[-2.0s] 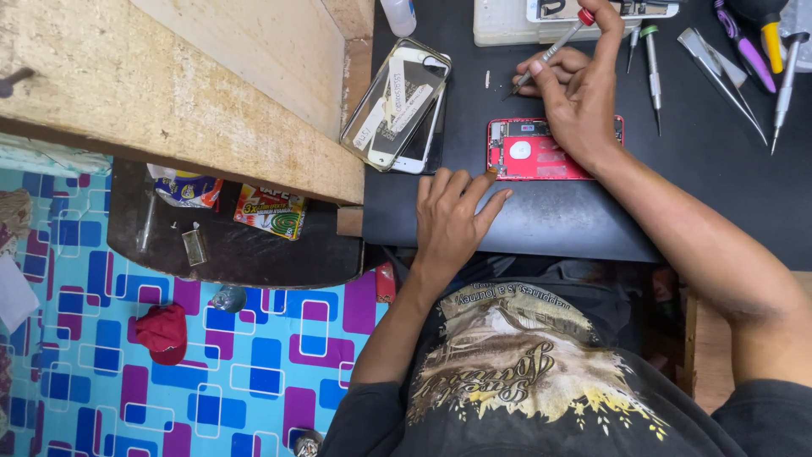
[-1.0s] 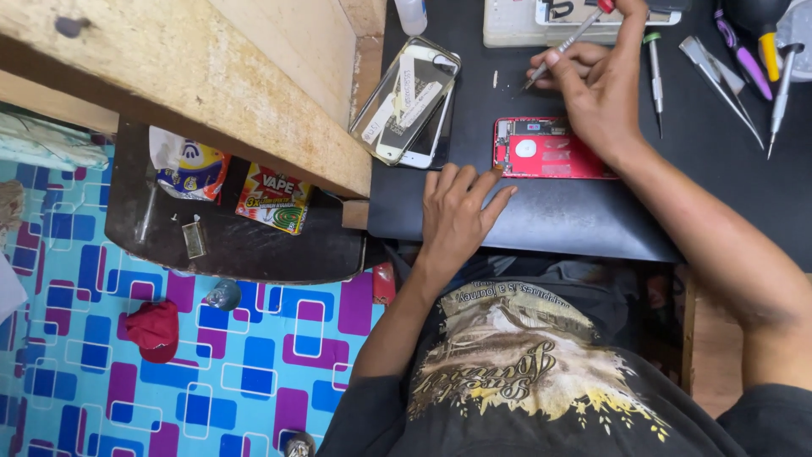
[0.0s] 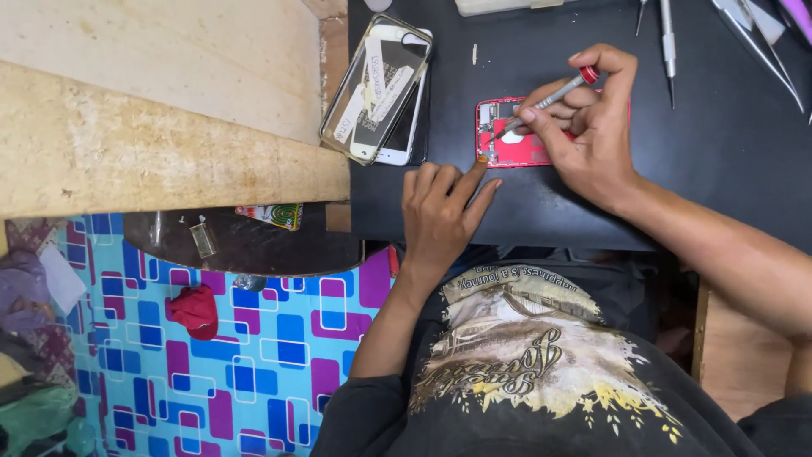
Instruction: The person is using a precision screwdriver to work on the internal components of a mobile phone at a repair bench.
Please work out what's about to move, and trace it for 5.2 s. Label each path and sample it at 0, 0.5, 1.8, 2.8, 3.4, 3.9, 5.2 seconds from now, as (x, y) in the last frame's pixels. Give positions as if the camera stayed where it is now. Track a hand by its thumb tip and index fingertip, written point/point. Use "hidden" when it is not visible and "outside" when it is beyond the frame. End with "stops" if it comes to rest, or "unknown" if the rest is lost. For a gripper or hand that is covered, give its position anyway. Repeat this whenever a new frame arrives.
red-capped precision screwdriver: (543, 105) (577, 116) (571, 138) (553, 146) (543, 148) (545, 145) (717, 56)
right hand: (526, 110)/(574, 76) (566, 128)/(586, 108) (542, 145)/(544, 135) (534, 149)/(536, 142) (528, 150)/(531, 143) (527, 150)/(540, 132) (763, 24)/(752, 13)

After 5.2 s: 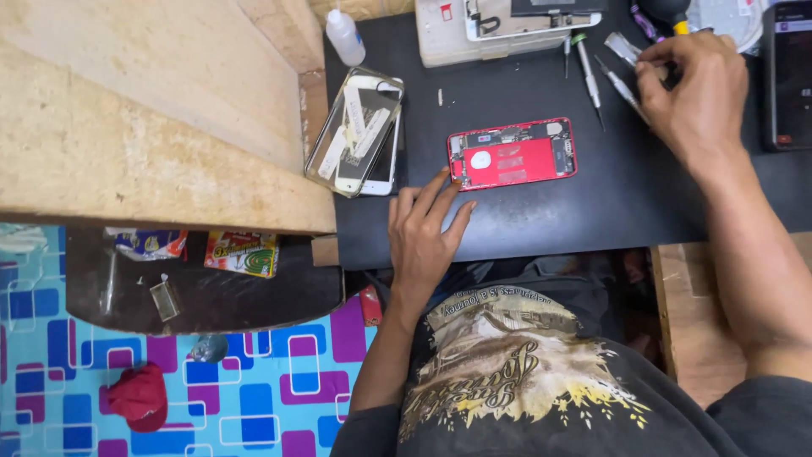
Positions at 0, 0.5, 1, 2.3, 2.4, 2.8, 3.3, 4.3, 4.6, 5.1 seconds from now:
green-capped precision screwdriver: (590, 80) (573, 49) (492, 51) (484, 97) (485, 118) (481, 136) (483, 136) (490, 150) stops
right hand: (652, 69)/(643, 62) (575, 75)/(583, 71) (478, 67)/(512, 7) (469, 110)/(492, 47) (470, 130)/(496, 68) (463, 151)/(493, 91) (465, 151)/(496, 93) (471, 164)/(509, 112) (470, 166)/(508, 115) (474, 163)/(514, 110)

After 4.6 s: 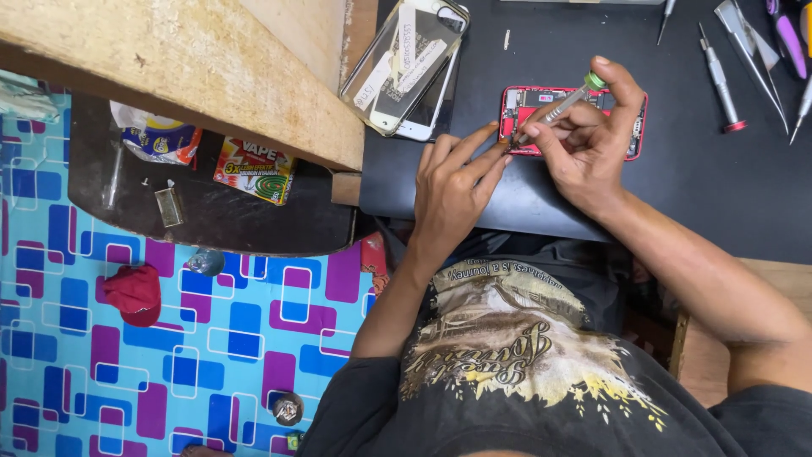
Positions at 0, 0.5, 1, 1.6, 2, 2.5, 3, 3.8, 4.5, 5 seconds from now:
green-capped precision screwdriver: (556, 112) (563, 110) (556, 113) (553, 110) (556, 108) (557, 102) (557, 103) (560, 92) (559, 101) (546, 121)
right hand: (528, 124)/(593, 70) (533, 121)/(602, 65) (536, 126)/(592, 77) (532, 119)/(591, 67) (533, 117)/(593, 63) (533, 111)/(590, 52) (533, 110)/(594, 53) (535, 96)/(597, 36) (533, 109)/(596, 49) (526, 131)/(577, 90)

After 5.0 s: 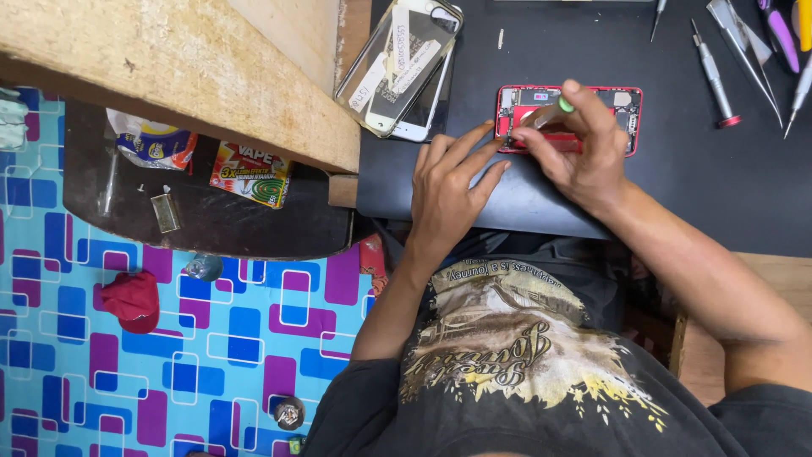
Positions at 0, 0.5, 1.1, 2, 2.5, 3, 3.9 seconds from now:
red-capped precision screwdriver: (712, 76) (712, 76) (712, 76) (712, 76) (753, 61) (758, 44) outside
green-capped precision screwdriver: (540, 119) (529, 128) (530, 128) (752, 45) (689, 88) stops
right hand: (521, 130)/(571, 87) (515, 136)/(540, 96) (517, 138)/(543, 103) (731, 68)/(749, 45) (704, 83)/(745, 65) (715, 65)/(745, 35) (549, 13)/outside

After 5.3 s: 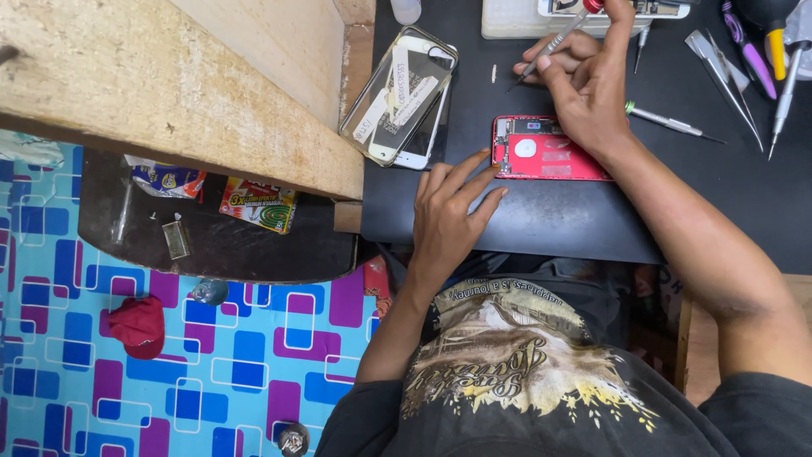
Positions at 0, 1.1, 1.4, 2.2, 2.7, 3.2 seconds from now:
red-capped precision screwdriver: (556, 42) (549, 144) stops
right hand: (541, 55)/outside (536, 158)/(577, 117) (538, 158)/(580, 118) (537, 161)/(574, 127) stops

